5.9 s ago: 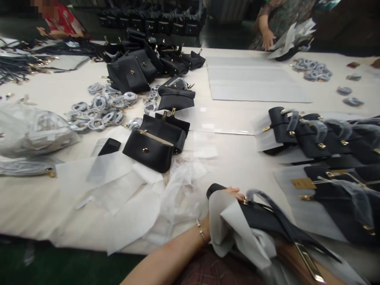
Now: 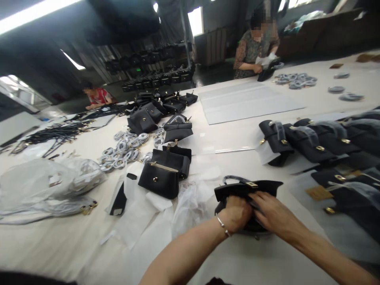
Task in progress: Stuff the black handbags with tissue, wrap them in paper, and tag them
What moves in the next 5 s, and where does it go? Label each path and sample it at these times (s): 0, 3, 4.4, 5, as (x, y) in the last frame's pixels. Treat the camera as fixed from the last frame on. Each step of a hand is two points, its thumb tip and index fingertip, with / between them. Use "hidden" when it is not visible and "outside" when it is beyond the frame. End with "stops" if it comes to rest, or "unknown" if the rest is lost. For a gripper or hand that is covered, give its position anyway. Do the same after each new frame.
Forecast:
black handbag with gold clasp: (248, 206) (235, 186) stops
large white tissue paper sheet: hidden (213, 150) (297, 202) (323, 187)
left hand: (246, 206)/(246, 207) (193, 160)/(197, 162) unknown

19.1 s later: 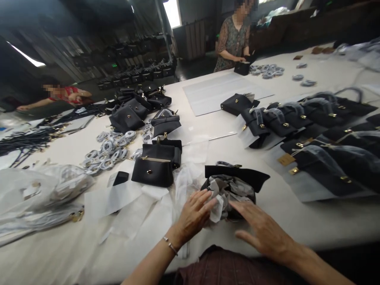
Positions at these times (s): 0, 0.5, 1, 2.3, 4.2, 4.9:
large white tissue paper sheet: (227, 194) (233, 190) (233, 191) (230, 184) hidden hidden
small white wrapping sheet: (151, 226) (151, 226) (151, 226) (151, 226) (154, 234) (155, 235)
left hand: (209, 212)/(216, 201) (228, 198)/(225, 202) (231, 201)/(227, 196) (226, 199)/(221, 200) (154, 235)/(147, 227) (162, 258)/(161, 243)
right hand: (238, 229)/(230, 204) (241, 217)/(236, 211) (234, 204)/(232, 207) (242, 203)/(237, 201) unknown

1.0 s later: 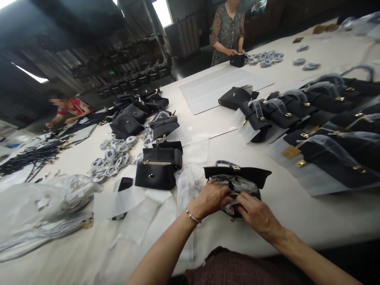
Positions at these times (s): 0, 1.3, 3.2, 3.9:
large white tissue paper sheet: (235, 190) (232, 183) hidden hidden
small white wrapping sheet: (159, 224) (159, 224) (169, 230) (171, 229)
left hand: (234, 201)/(230, 195) (229, 198)/(224, 200) (161, 238)/(153, 230) (170, 260)/(168, 245)
right hand: (238, 203)/(236, 206) (245, 201)/(240, 199) unknown

